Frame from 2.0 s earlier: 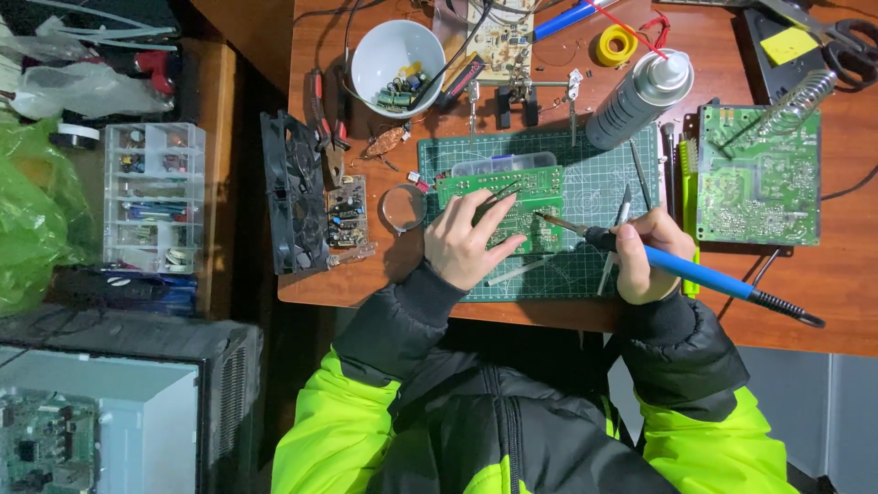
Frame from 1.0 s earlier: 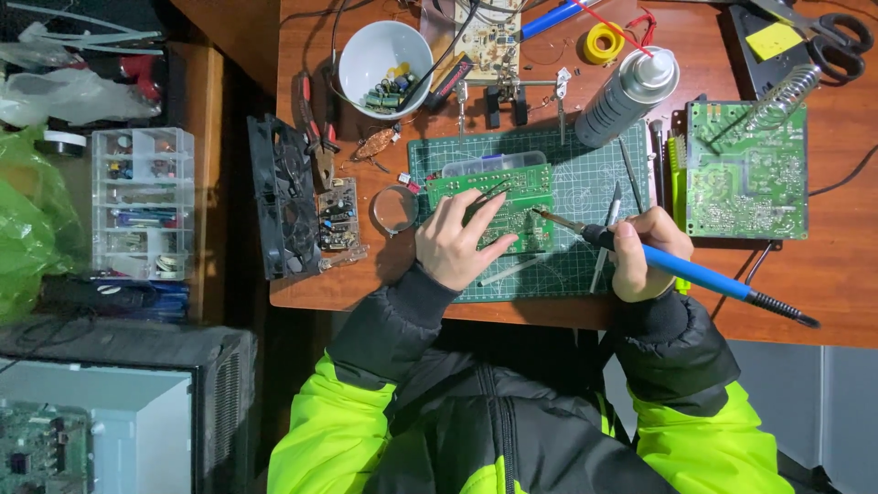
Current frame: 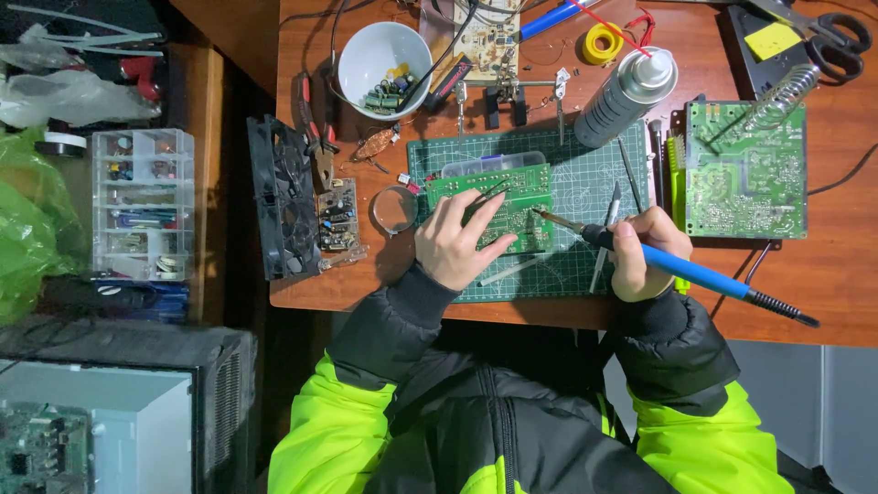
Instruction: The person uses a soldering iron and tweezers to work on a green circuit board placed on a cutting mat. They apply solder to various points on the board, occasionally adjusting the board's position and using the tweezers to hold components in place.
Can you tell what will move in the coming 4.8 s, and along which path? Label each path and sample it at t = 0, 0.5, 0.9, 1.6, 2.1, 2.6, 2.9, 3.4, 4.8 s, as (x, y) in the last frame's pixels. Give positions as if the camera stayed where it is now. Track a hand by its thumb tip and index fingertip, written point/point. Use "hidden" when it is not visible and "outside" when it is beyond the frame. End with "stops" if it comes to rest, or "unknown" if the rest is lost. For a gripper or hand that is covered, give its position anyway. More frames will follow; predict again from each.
blue soldering iron: (674, 265) (685, 269) (698, 276) (698, 282) (696, 281) (697, 281) (698, 280) (699, 281) (684, 279)
black tweezers: (484, 198) (480, 198) (496, 224) (531, 260) (534, 256) (534, 257) (534, 257) (535, 256) (474, 228)
left hand: (513, 233)/(500, 199) (512, 232)/(497, 200) (498, 230)/(511, 229) (546, 247)/(529, 263) (541, 246)/(545, 249) (552, 248)/(533, 265) (544, 248)/(546, 251) (552, 248)/(537, 260) (489, 226)/(494, 215)
right hand: (625, 219)/(616, 235) (656, 225)/(640, 236) (680, 239)/(672, 246) (678, 249)/(665, 251) (675, 248)/(663, 250) (678, 249)/(663, 251) (680, 249)/(663, 250) (679, 248)/(665, 250) (658, 237)/(654, 251)

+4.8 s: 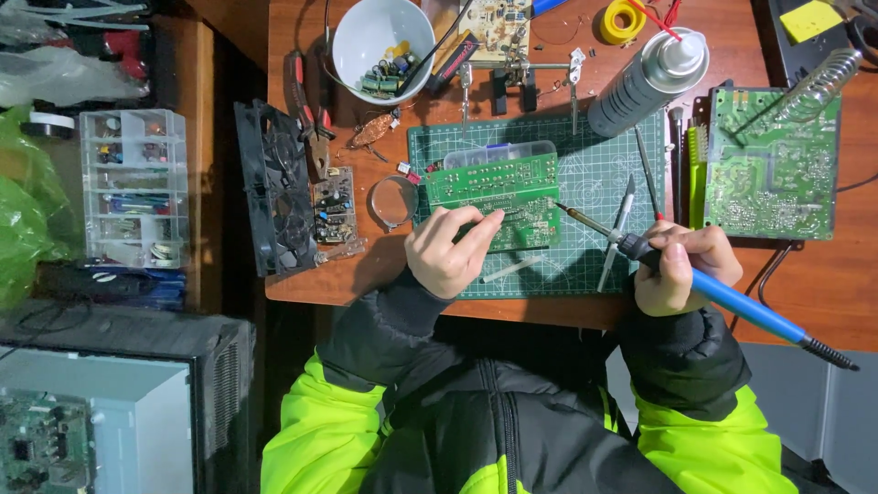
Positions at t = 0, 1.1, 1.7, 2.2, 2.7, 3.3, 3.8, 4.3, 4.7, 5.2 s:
black tweezers: (479, 224) (492, 219) (497, 216) (498, 213) (498, 213) (489, 209) (494, 215) (493, 216) (490, 216) (491, 203)
left hand: (495, 222)/(501, 211) (493, 211)/(516, 210) (501, 211)/(523, 208) (503, 213)/(524, 206) (509, 221)/(524, 210) (497, 205)/(519, 204) (499, 206)/(520, 210) (499, 211)/(521, 212) (499, 211)/(515, 210) (488, 204)/(506, 190)
right hand: (676, 237)/(671, 251) (682, 240)/(679, 259) (662, 239)/(660, 261) (648, 236)/(645, 254) (643, 229)/(637, 248) (643, 233)/(635, 250) stops

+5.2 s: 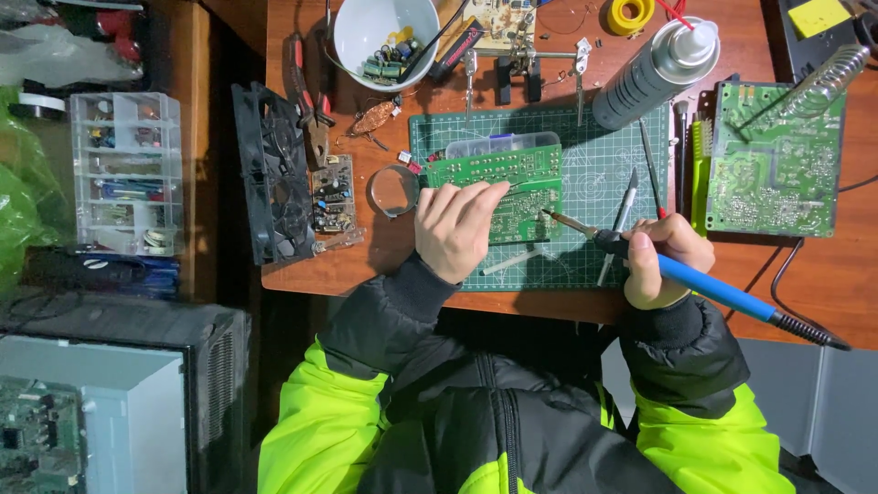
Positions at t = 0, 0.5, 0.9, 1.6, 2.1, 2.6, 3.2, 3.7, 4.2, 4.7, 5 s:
left hand: (491, 196)/(510, 183) (485, 196)/(515, 192) (520, 224)/(510, 198) stops

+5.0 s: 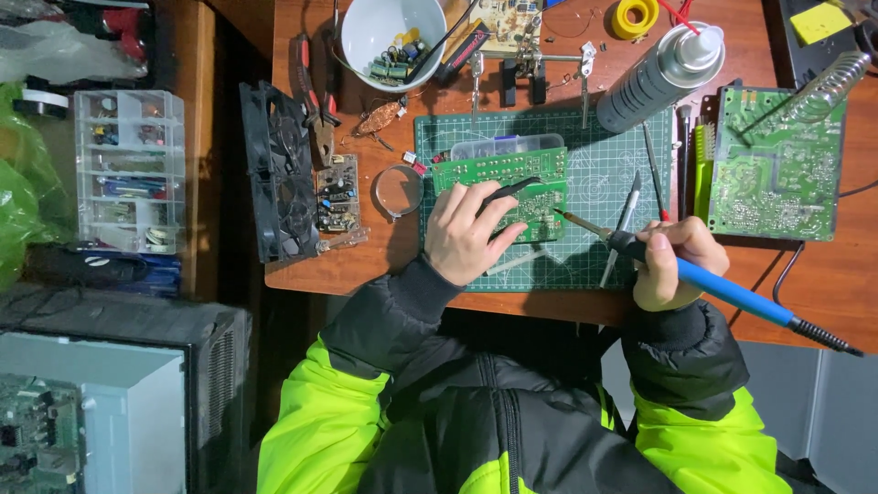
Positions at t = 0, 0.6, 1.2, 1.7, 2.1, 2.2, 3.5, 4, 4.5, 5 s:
right hand: (661, 233)/(653, 249) (646, 230)/(639, 250) stops

